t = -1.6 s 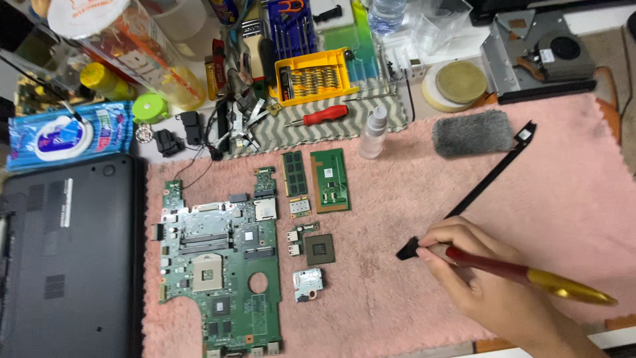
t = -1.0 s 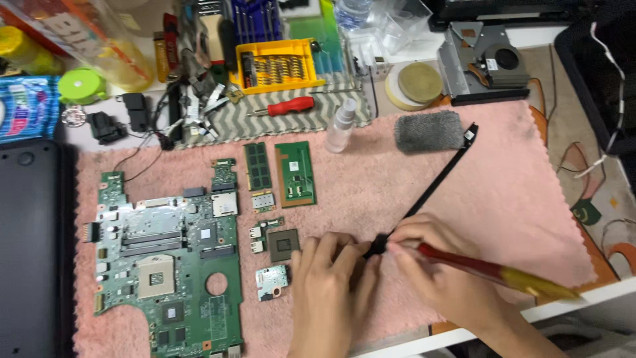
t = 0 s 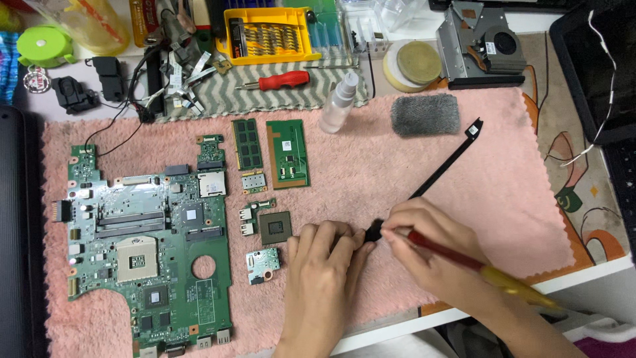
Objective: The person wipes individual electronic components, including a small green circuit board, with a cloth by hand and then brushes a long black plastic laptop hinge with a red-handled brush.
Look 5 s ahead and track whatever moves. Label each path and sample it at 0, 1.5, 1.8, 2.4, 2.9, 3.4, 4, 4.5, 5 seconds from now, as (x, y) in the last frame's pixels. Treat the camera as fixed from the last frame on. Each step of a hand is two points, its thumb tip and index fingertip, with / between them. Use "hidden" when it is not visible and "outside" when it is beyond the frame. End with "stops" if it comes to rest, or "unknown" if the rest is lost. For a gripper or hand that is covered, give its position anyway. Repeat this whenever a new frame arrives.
long black plastic hinge cover: (427, 185) (442, 196) (445, 198) (453, 205) (465, 208) (461, 200) (460, 198) (463, 202) (466, 202)
red and gold handled brush: (459, 259) (476, 252) (543, 227) (545, 267) (525, 318) (562, 331) (574, 346) (577, 337) (604, 331)
left hand: (372, 245)/(361, 244) (368, 256)/(366, 248) (374, 257)/(367, 240) (393, 252)/(396, 232) (413, 267)/(423, 240) (445, 295)/(435, 252) (443, 291)/(432, 250) (451, 298)/(438, 255) (462, 303)/(447, 260)
right hand: (386, 234)/(387, 226) (398, 240)/(394, 234) (447, 219)/(444, 212) (465, 237)/(457, 226) (461, 269)/(461, 256) (479, 272)/(481, 266) (473, 287)/(473, 282) (490, 272)/(493, 273) (507, 272)/(509, 273)

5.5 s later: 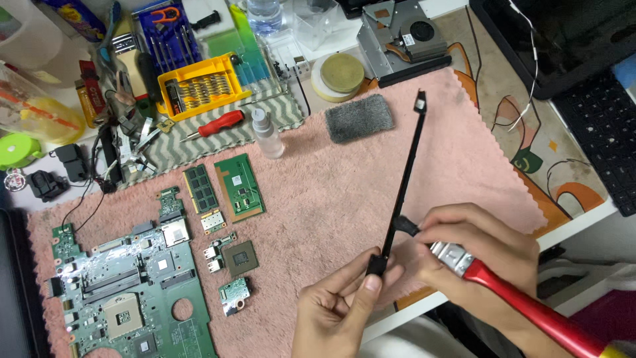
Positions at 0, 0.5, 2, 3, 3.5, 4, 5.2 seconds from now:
long black plastic hinge cover: (403, 184) (405, 182) (376, 201) (361, 211) (359, 206) (361, 210) (366, 204)
red and gold handled brush: (502, 289) (494, 309) (489, 249) (521, 233) (487, 318) (511, 305) (512, 275)
left hand: (381, 284)/(380, 250) (366, 278)/(370, 255) (357, 288)/(361, 264) (351, 310)/(357, 270) (378, 319)/(370, 272) (388, 319)/(380, 276) (324, 310)/(346, 270)
right hand: (417, 242)/(418, 240) (389, 281)/(390, 279) (391, 237)/(386, 235) (442, 204)/(447, 207) (395, 295)/(392, 279) (419, 298)/(415, 297) (428, 243)/(421, 242)

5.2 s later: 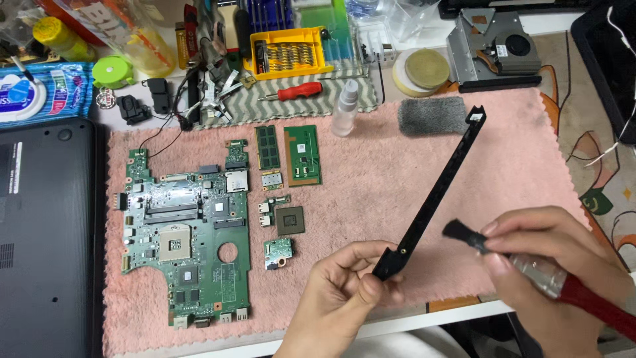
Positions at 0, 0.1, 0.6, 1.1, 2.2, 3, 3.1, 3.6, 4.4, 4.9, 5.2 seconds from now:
long black plastic hinge cover: (437, 194) (434, 197) (418, 196) (408, 193) (422, 210) (399, 212) (401, 212) (395, 204) (405, 202) (422, 161) (424, 158)
red and gold handled brush: (581, 296) (566, 316) (542, 299) (522, 313) (554, 285) (535, 340) (543, 337) (534, 325) (540, 290) (546, 294) (544, 301)
left hand: (377, 281)/(396, 254) (384, 285)/(397, 253) (400, 293)/(396, 253) (412, 297)/(399, 258) (421, 324)/(405, 270) (435, 327)/(418, 274) (432, 326)/(414, 273) (426, 319)/(409, 266) (416, 320)/(400, 265) (382, 286)/(385, 260) (380, 282)/(382, 271)
right hand: (489, 248)/(483, 245) (471, 288)/(463, 272) (438, 269)/(432, 269) (434, 269)/(426, 265) (467, 244)/(465, 244) (447, 312)/(455, 327) (452, 315)/(459, 319) (437, 307)/(435, 306) (458, 275)/(449, 270) (449, 280)/(452, 263) (444, 298)/(452, 261)

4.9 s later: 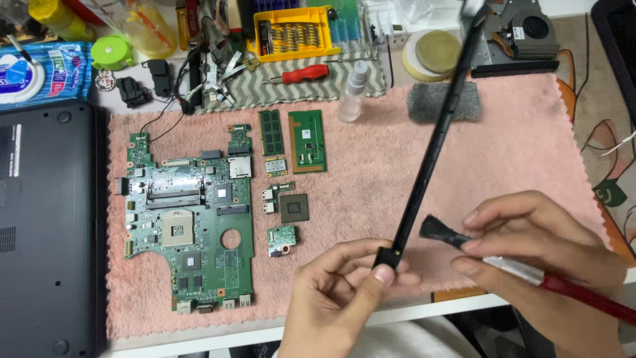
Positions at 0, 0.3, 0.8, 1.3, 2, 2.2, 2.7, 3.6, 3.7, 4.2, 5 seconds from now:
long black plastic hinge cover: (434, 147) (436, 143) (426, 170) (420, 171) (420, 177) (426, 180) (422, 177) (410, 190) (404, 190) (403, 189) (395, 183)
red and gold handled brush: (561, 286) (559, 294) (533, 274) (538, 255) (546, 236) (601, 203) (529, 281) (492, 297) (508, 267) (514, 252) (502, 267)
left hand: (389, 275)/(392, 248) (387, 271)/(389, 260) (386, 268)/(398, 246) (385, 263)/(394, 242) (381, 269)/(390, 249) (387, 277)/(399, 248) (389, 263)/(399, 238) (379, 261)/(387, 241) (377, 259)/(387, 241) (378, 259)/(388, 245) (373, 257)/(384, 251)
right hand: (458, 270)/(462, 253) (452, 288)/(462, 251) (409, 262)/(418, 240) (424, 232)/(429, 221) (440, 228)/(441, 214) (490, 196)/(506, 182) (421, 260)/(428, 254) (397, 263)/(406, 260) (414, 226)/(419, 223) (414, 233)/(413, 213) (407, 230)/(409, 222)

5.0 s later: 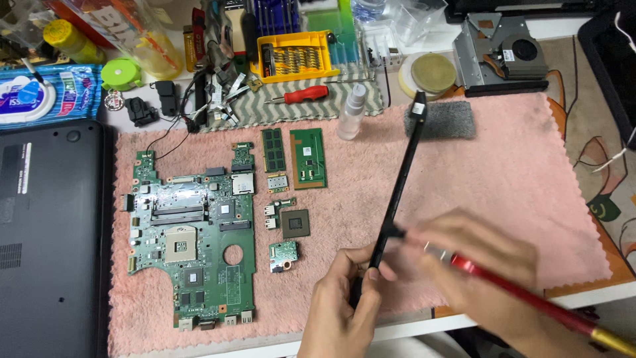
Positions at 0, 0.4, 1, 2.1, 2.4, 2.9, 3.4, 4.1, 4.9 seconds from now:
long black plastic hinge cover: (395, 199) (397, 201) (405, 206) (412, 219) (405, 216) (404, 216) (403, 216) (393, 218) (403, 223)
red and gold handled brush: (500, 283) (512, 282) (559, 237) (512, 293) (512, 274) (520, 274) (516, 278) (493, 283) (547, 243)
left hand: (374, 273)/(386, 266) (377, 270)/(388, 263) (376, 288)/(393, 239) (382, 277)/(392, 263) (378, 276)/(390, 259) (377, 278)/(388, 254) (380, 275)/(389, 250) (374, 271)/(392, 249) (385, 271)/(399, 255)
right hand: (407, 246)/(409, 239) (411, 236)/(413, 237) (476, 229)/(490, 226) (413, 279)/(419, 279) (418, 260)/(423, 257) (419, 242)/(430, 239) (408, 244)/(418, 251) (415, 254)/(402, 245) (440, 222)/(449, 236)

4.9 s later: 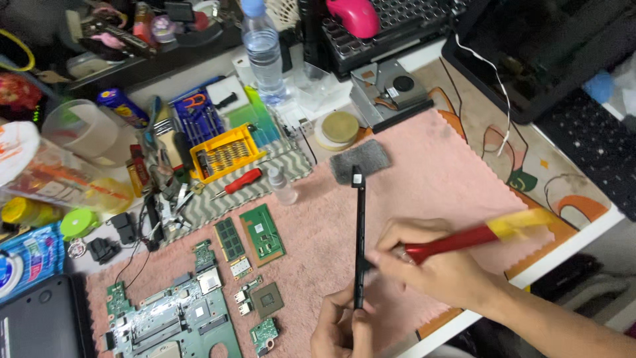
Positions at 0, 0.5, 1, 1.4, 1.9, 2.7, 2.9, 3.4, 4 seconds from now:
long black plastic hinge cover: (360, 261) (357, 258) (356, 267) (358, 271) (362, 283) (353, 286) (352, 284) (354, 282) (353, 290)
red and gold handled brush: (455, 242) (471, 256) (483, 215) (480, 217) (476, 271) (451, 263) (449, 238) (445, 229) (453, 234)
left hand: (359, 312)/(368, 291) (363, 312)/(367, 296) (369, 324)/(362, 272) (364, 298)/(364, 263) (363, 296)/(367, 266) (356, 294)/(357, 265) (357, 291)/(357, 264) (356, 291)/(358, 264) (356, 302)/(353, 272)
right hand: (371, 256)/(384, 265) (377, 255)/(391, 269) (397, 227)/(402, 233) (405, 234)/(404, 220) (383, 282)/(383, 258) (357, 270)/(370, 254) (367, 255)/(374, 238) (370, 253)/(375, 243) (371, 240)/(380, 229)

